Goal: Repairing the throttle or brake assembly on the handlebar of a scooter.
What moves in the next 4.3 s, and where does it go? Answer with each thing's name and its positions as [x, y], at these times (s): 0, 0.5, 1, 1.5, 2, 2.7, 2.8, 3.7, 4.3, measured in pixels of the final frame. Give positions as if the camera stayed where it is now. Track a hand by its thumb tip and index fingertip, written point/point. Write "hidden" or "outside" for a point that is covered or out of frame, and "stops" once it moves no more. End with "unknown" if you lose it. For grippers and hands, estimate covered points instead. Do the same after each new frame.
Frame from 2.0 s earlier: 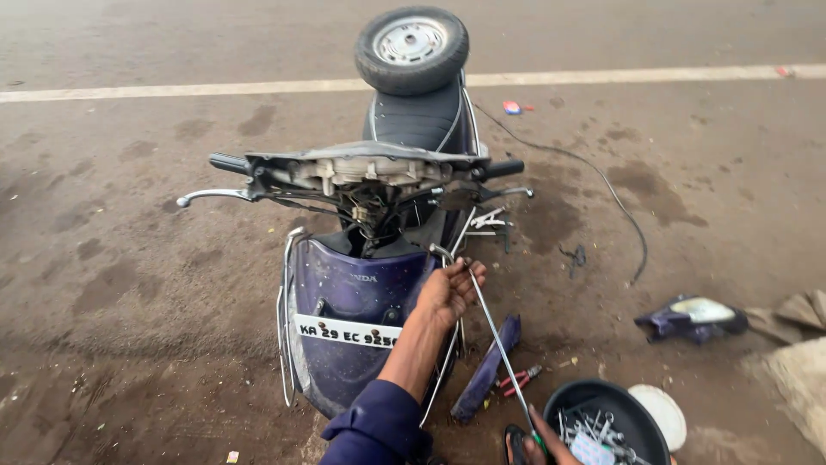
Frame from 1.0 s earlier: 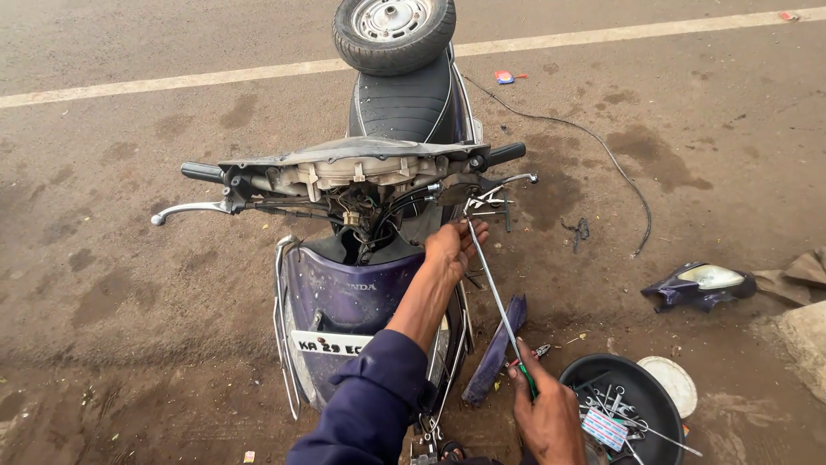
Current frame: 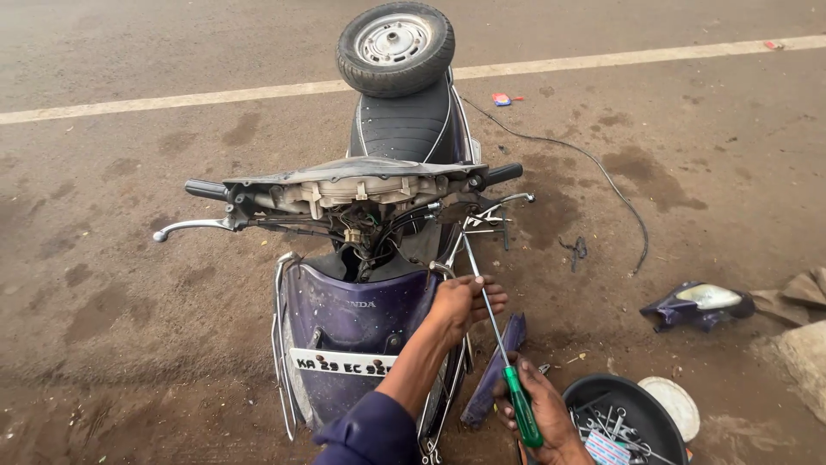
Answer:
long green-handled screwdriver: [498, 338] [495, 333] [494, 328] [488, 332] [488, 331] [485, 332] [485, 331] [484, 327] [482, 333]
left hand: [472, 276]/[487, 277] [476, 279]/[481, 281] [480, 283]/[483, 287] [479, 283]/[477, 289] [476, 281]/[480, 287] [477, 285]/[477, 291] [475, 282]/[476, 288] [461, 274]/[463, 281] [475, 205]/[433, 194]
right hand: [519, 364]/[501, 359] [527, 396]/[520, 384] [537, 395]/[509, 397] [530, 396]/[510, 407] [528, 391]/[506, 405] [526, 385]/[500, 392] [519, 390]/[510, 396] [498, 390]/[504, 378] [496, 386]/[502, 382]

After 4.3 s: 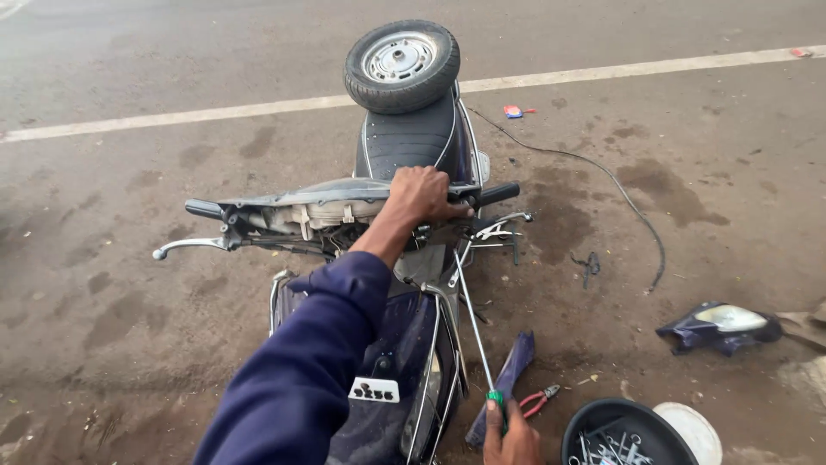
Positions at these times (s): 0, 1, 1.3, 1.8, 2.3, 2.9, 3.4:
long green-handled screwdriver: [480, 346] [473, 345] [474, 343] [494, 370] [495, 334] [491, 330] [486, 329]
left hand: [472, 216]/[430, 204] [466, 221]/[427, 203] [466, 228]/[428, 209] [453, 241]/[424, 209] [455, 254]/[429, 191] stops
right hand: [493, 402]/[500, 397] [489, 383]/[481, 415] [493, 378]/[488, 417] [515, 420]/[518, 449] [514, 388]/[511, 425] [509, 380]/[506, 415] [498, 389]/[501, 402]

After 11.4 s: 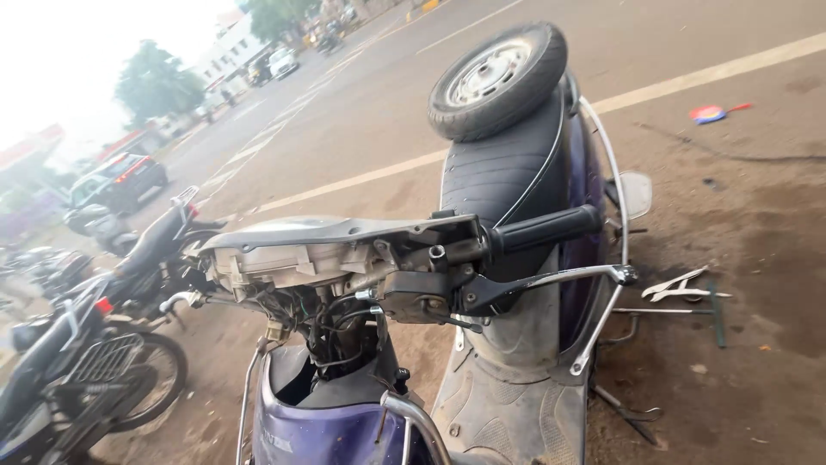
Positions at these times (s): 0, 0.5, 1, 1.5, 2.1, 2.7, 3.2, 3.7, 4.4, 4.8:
long green-handled screwdriver: hidden hidden hidden [615, 455] [580, 421] [569, 420] [594, 404] [609, 376] [632, 400] [559, 305]

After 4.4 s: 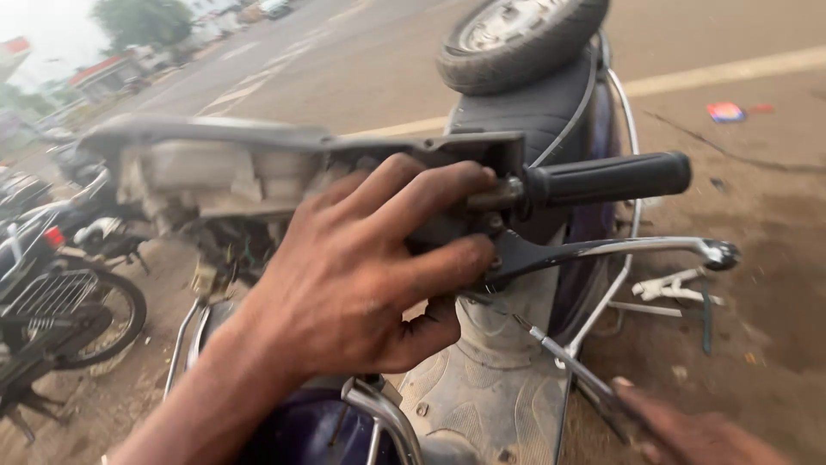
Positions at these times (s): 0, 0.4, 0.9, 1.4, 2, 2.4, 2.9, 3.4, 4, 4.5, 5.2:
long green-handled screwdriver: [617, 407] [564, 299] [520, 291] [519, 286] [523, 284] [509, 297] [536, 236] [538, 217] [543, 215] [577, 202] [686, 160]
left hand: [448, 294]/[465, 254] [488, 331]/[504, 262] [502, 304]/[510, 230] [497, 310]/[508, 234] [464, 317]/[494, 248] [470, 289]/[500, 240] [487, 282]/[520, 230] [496, 298]/[526, 245] [477, 308]/[523, 262] [459, 297]/[507, 267] [518, 313]/[511, 244]
right hand: [650, 432]/[628, 378] [555, 333]/[551, 284] [510, 310]/[518, 262] [516, 296]/[526, 260] [521, 304]/[527, 259] [506, 310]/[512, 263] [531, 261]/[536, 195] [539, 234]/[545, 185] [546, 228]/[553, 177] unknown

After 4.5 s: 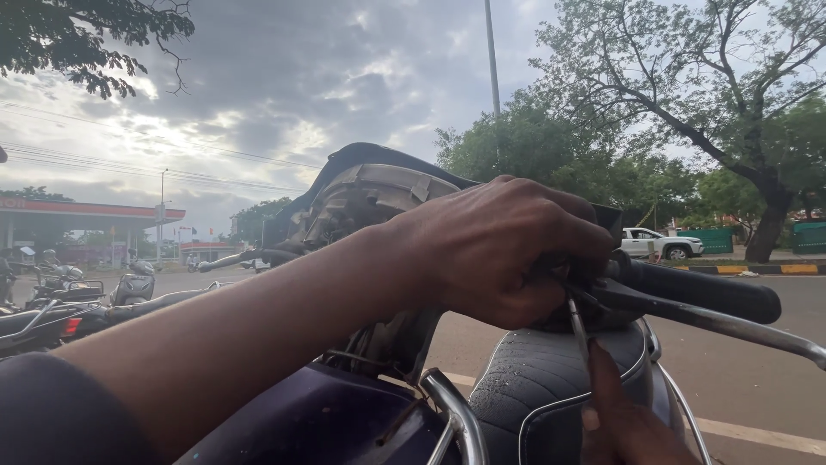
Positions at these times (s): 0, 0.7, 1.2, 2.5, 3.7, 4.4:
long green-handled screwdriver: [628, 365] [728, 301] [717, 292] [712, 278] [708, 284] [684, 288]
left hand: [544, 284]/[583, 281] [585, 329]/[586, 275] [572, 318]/[588, 274] [572, 314]/[637, 215] [552, 307]/[607, 228] [559, 313]/[608, 246]

